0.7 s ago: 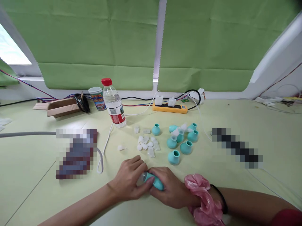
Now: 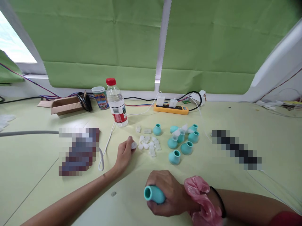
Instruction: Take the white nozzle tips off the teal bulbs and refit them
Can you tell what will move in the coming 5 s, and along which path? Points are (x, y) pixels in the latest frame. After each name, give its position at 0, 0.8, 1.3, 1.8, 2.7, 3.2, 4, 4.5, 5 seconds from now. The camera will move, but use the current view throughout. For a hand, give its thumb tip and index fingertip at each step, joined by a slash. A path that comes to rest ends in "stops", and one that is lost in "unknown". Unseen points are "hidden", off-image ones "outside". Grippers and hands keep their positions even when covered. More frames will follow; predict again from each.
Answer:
teal bulb: (155, 195) (144, 189) (178, 119) (168, 122) stops
teal bulb: (181, 137) (181, 137) (181, 137) (181, 137) (181, 137) (203, 156) (163, 174) (183, 178) (185, 179)
white nozzle tip: (184, 128) (184, 128) (184, 128) (184, 128) (184, 128) (237, 148) (158, 152) (175, 157) (177, 158)
left hand: (132, 137)/(135, 150) (126, 166)/(125, 146) (150, 140)/(149, 129) (150, 163)/(141, 136) (154, 145)/(155, 134) (155, 159)/(155, 153) (155, 139)/(149, 136) (178, 161)/(177, 160) (170, 159)/(181, 162)
right hand: (150, 202)/(148, 195) (139, 194)/(133, 176) (171, 119)/(172, 117) (164, 108)/(163, 106) (183, 135)/(178, 120) (210, 149)/(208, 131) (160, 153)/(153, 161) (181, 147)/(171, 169) (185, 152)/(177, 179)

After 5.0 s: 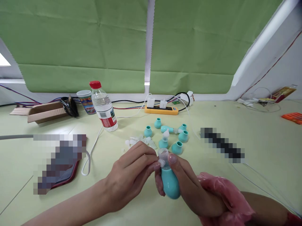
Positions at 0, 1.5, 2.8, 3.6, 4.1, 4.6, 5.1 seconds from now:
teal bulb: (170, 183) (171, 172) (159, 205) (153, 129) (131, 129) (133, 127) (133, 127)
teal bulb: (163, 143) (163, 143) (163, 143) (163, 143) (163, 143) (163, 143) (164, 129)
white nozzle tip: (166, 134) (166, 134) (166, 134) (166, 134) (166, 134) (166, 134) (177, 121)
white nozzle tip: (161, 162) (144, 141) hidden hidden hidden hidden hidden
pile of white nozzle parts: (140, 142) (140, 142) (140, 142) (139, 150) (132, 157) (141, 152) (141, 152)
left hand: (154, 164)/(165, 165) (145, 140)/(144, 146) (139, 134)/(136, 146) (148, 157)/(153, 143) (151, 162)/(156, 145) (153, 165)/(160, 151) (143, 140)/(145, 140)
right hand: (170, 154)/(162, 183) (163, 141)/(157, 160) outside/(152, 219) (145, 121)/(144, 126) (126, 114)/(126, 112) (158, 122)/(159, 111) (168, 126)/(167, 130)

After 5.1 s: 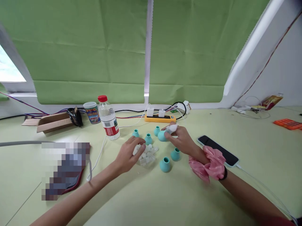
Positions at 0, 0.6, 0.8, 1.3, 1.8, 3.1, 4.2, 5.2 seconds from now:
teal bulb: (163, 136) (162, 196) (160, 185) (162, 167) (164, 167) (159, 170) (157, 178) (164, 141)
white nozzle tip: (173, 128) (144, 161) (146, 156) (149, 147) (150, 148) (151, 149) hidden hidden
left hand: (145, 146)/(147, 146) (149, 151)/(136, 170) (149, 146)/(136, 162) (145, 146)/(139, 153) (152, 158)/(153, 152) (149, 155)/(154, 155) (154, 158)/(141, 176) (151, 162)/(151, 145)
right hand: (166, 133)/(165, 136) (151, 169)/(150, 182) (152, 159)/(150, 172) (158, 148)/(152, 157) (157, 147)/(155, 158) (158, 154)/(157, 161) (144, 178)/(144, 180) (161, 139)/(162, 139)

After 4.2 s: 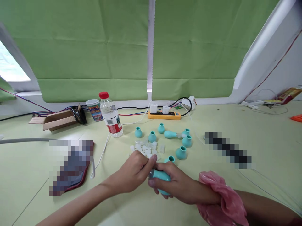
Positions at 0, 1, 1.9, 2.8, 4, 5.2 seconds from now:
teal bulb: (162, 181) (168, 140) (171, 142) stops
teal bulb: (169, 134) (169, 134) (169, 134) (160, 127) (164, 181) (169, 163)
white nozzle tip: (182, 136) (182, 136) (182, 136) (181, 131) (156, 158) (156, 152)
left hand: (158, 159)/(144, 178) (155, 161)/(154, 143) (151, 157)/(150, 139) (151, 165)/(147, 141) (151, 151)/(144, 169) (153, 157)/(161, 150)
right hand: (148, 180)/(148, 182) (165, 137)/(166, 136) (181, 132)/(182, 127) (169, 132)/(168, 124) (157, 166)/(154, 171) (161, 160)/(161, 164)

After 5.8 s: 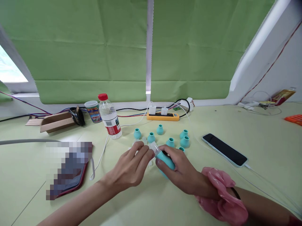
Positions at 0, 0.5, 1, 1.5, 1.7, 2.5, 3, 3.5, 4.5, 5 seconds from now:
teal bulb: (166, 161) (164, 160) (175, 146) (161, 168) (161, 181) (173, 130) hidden hidden (169, 131) (169, 131)
teal bulb: (169, 164) (169, 164) (169, 164) (169, 164) (169, 164) (169, 164) (169, 164) (171, 158) (180, 154) (180, 154)
teal bulb: (181, 150) (181, 150) (181, 150) (181, 150) (181, 150) (181, 150) (181, 150) (178, 142) (174, 137) (174, 137)
pile of white nozzle parts: (151, 153) (151, 153) (151, 153) (151, 153) (151, 153) (152, 154) (149, 155) (141, 150) (146, 156) (145, 158)
left hand: (149, 157)/(153, 154) (148, 163)/(153, 157) (142, 146)/(144, 148) (153, 157)/(149, 164) (157, 164)/(145, 183) (151, 157)/(153, 144) (143, 156)/(142, 141) (163, 163)/(168, 152) (143, 156)/(146, 146) (148, 153)/(149, 142)
right hand: (158, 159)/(157, 160) (157, 159)/(156, 158) (167, 138)/(167, 141) (154, 173)/(158, 177) (154, 192)/(163, 195) (168, 126)/(168, 128) (167, 131)/(164, 126) (170, 159)/(166, 152) (145, 174)/(144, 150) (142, 173)/(143, 145)

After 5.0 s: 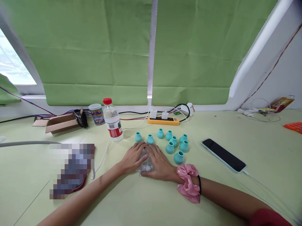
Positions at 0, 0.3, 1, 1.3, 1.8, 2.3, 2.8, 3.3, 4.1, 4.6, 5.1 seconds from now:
left hand: (148, 156)/(150, 145) (148, 163)/(149, 150) (144, 168)/(144, 150) (141, 165)/(143, 150) (142, 166)/(143, 150) (142, 166)/(143, 150) (140, 164)/(145, 154) (137, 165)/(142, 161) (140, 169)/(146, 167) (143, 168)/(144, 169) (142, 169)/(144, 168)
right hand: (142, 176)/(144, 148) (141, 184)/(142, 153) (148, 175)/(144, 155) (148, 170)/(146, 158) (149, 169)/(146, 157) (150, 167)/(146, 158) (151, 161)/(146, 152) (148, 168)/(145, 154) (154, 164)/(146, 154) (159, 161)/(158, 161) (152, 167)/(151, 161)

